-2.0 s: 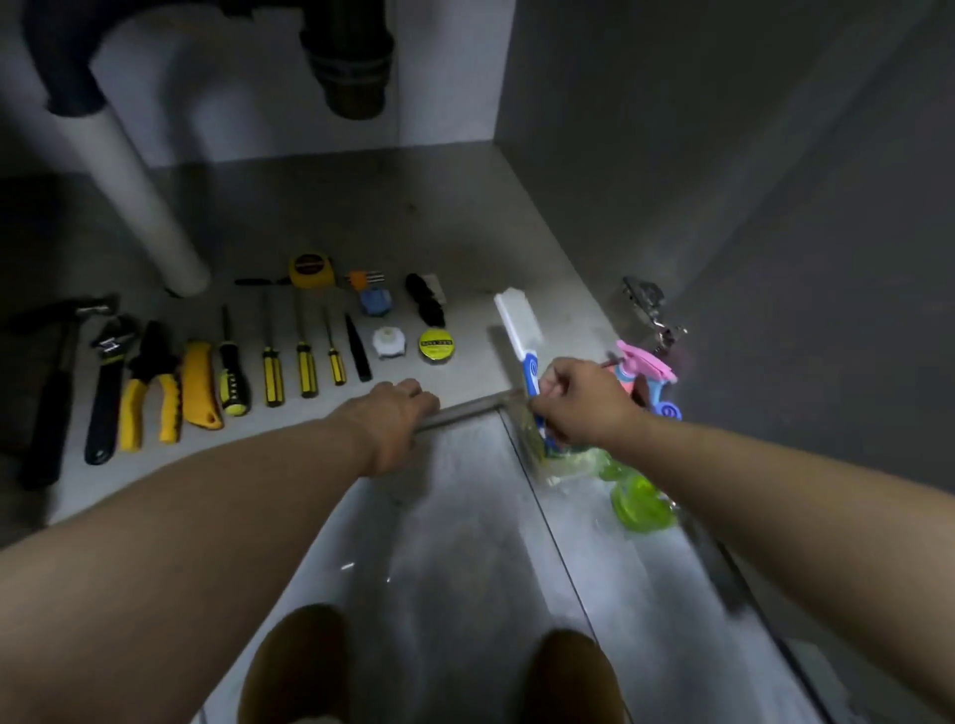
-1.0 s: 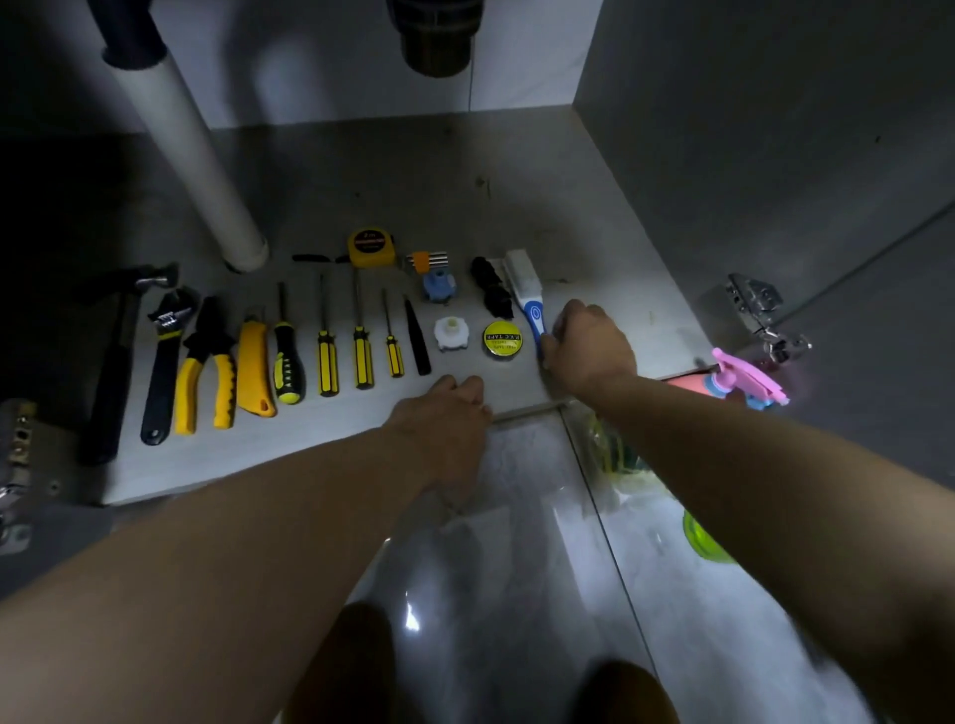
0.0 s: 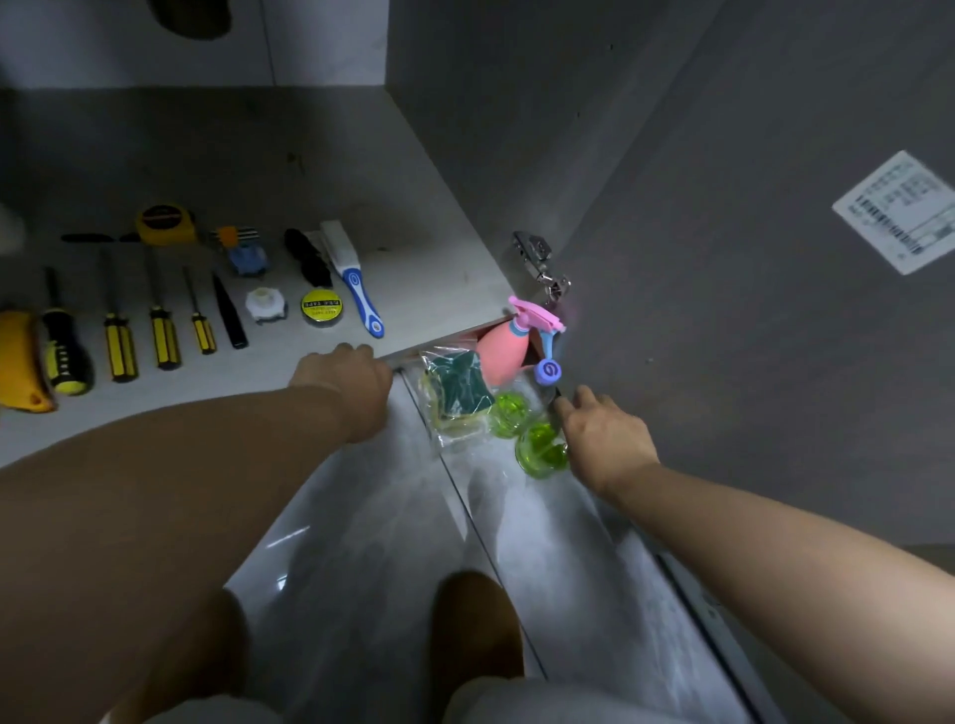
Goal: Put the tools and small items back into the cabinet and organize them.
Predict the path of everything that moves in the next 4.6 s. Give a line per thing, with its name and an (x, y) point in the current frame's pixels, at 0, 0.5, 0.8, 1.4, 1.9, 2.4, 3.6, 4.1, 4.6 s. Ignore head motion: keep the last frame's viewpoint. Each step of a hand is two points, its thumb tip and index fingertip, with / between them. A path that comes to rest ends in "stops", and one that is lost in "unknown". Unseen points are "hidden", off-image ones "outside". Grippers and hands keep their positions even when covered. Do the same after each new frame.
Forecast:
pump bottle of green soap: (543, 448) (550, 480) (465, 459) (400, 354) (352, 268) (336, 244) (353, 216) (379, 206) (381, 205)
clear plastic bottle with blue cap: (519, 403) (519, 403) (517, 402) (512, 399) (468, 235) (443, 167) (432, 172) stops
left hand: (375, 395)/(371, 378) (453, 474)/(471, 423) (476, 509)/(495, 416) (428, 370)/(386, 324) (376, 238)/(323, 206) (356, 209)/(301, 186) (367, 257)/(322, 206) (308, 277)/(314, 258) (330, 285)/(331, 264)
right hand: (585, 434)/(567, 412) (587, 436)/(577, 446) (530, 393)/(518, 395) (538, 372)/(535, 370) (498, 152)/(506, 165) (470, 113)/(461, 107) (349, 111)/(354, 110) (396, 134)/(397, 127) (395, 150)/(401, 124)

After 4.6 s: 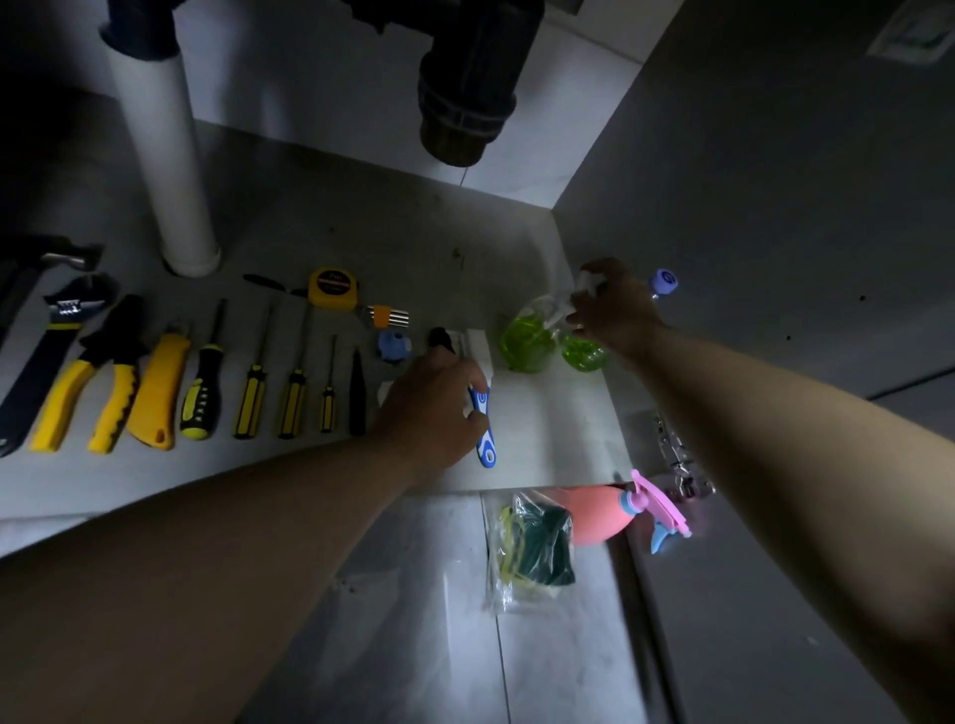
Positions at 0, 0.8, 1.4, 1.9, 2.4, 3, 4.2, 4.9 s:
pink spray bottle: (600, 511) (603, 524) (653, 492) (626, 401) (621, 398) (658, 391) stops
left hand: (476, 415)/(482, 393) (549, 489)/(561, 473) (583, 522)/(591, 510) (537, 498)/(547, 485) (541, 500)/(550, 489) (460, 587)/(456, 580) unknown
right hand: (575, 300)/(586, 274) (653, 528)/(657, 512) (728, 428)/(735, 442) (692, 343)/(700, 342) (675, 349)/(677, 341) (542, 531)/(572, 546) unknown

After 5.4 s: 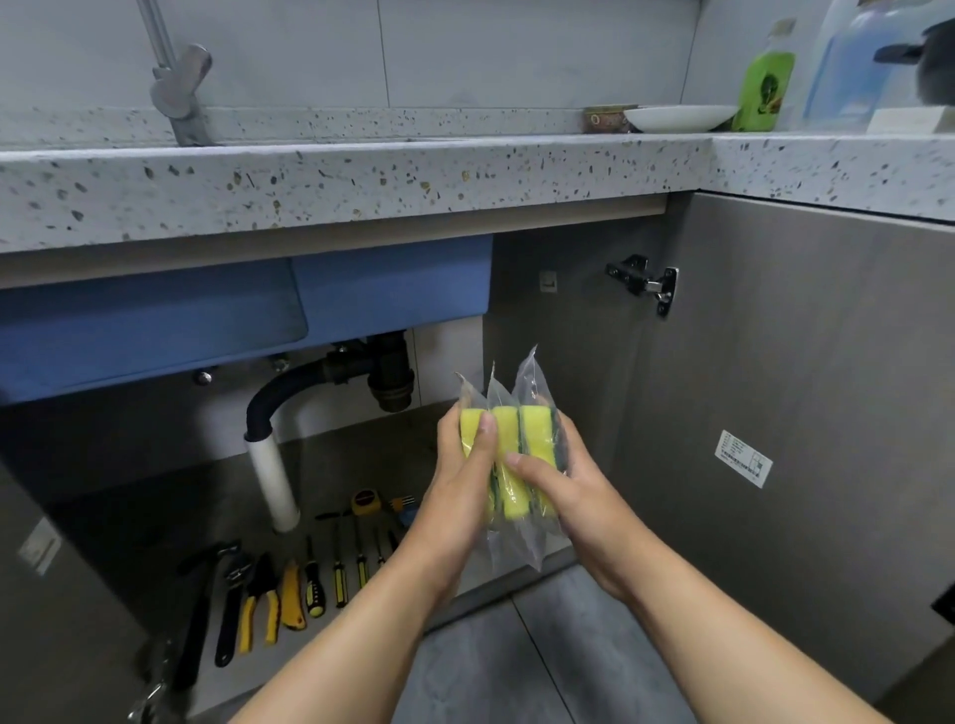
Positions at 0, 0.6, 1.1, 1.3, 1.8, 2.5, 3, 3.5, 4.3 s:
bagged green and yellow sponges: (510, 455) (519, 458) (524, 458) (519, 458) (513, 452) (508, 468) (498, 478) (515, 497) (506, 483)
left hand: (493, 412)/(489, 388) (539, 421)/(503, 381) (538, 439)/(526, 407) (531, 433)/(498, 410) (563, 454)/(501, 415) (532, 440)/(524, 424) (509, 454)/(525, 471) (515, 483)/(510, 496) (508, 489)/(498, 489)
right hand: (504, 456)/(519, 400) (560, 413)/(515, 422) (572, 412)/(552, 389) (563, 414)/(556, 391) (539, 430)/(533, 386) (527, 456)/(502, 434) (515, 461)/(520, 482) (524, 508)/(529, 504) (520, 490)/(535, 511)

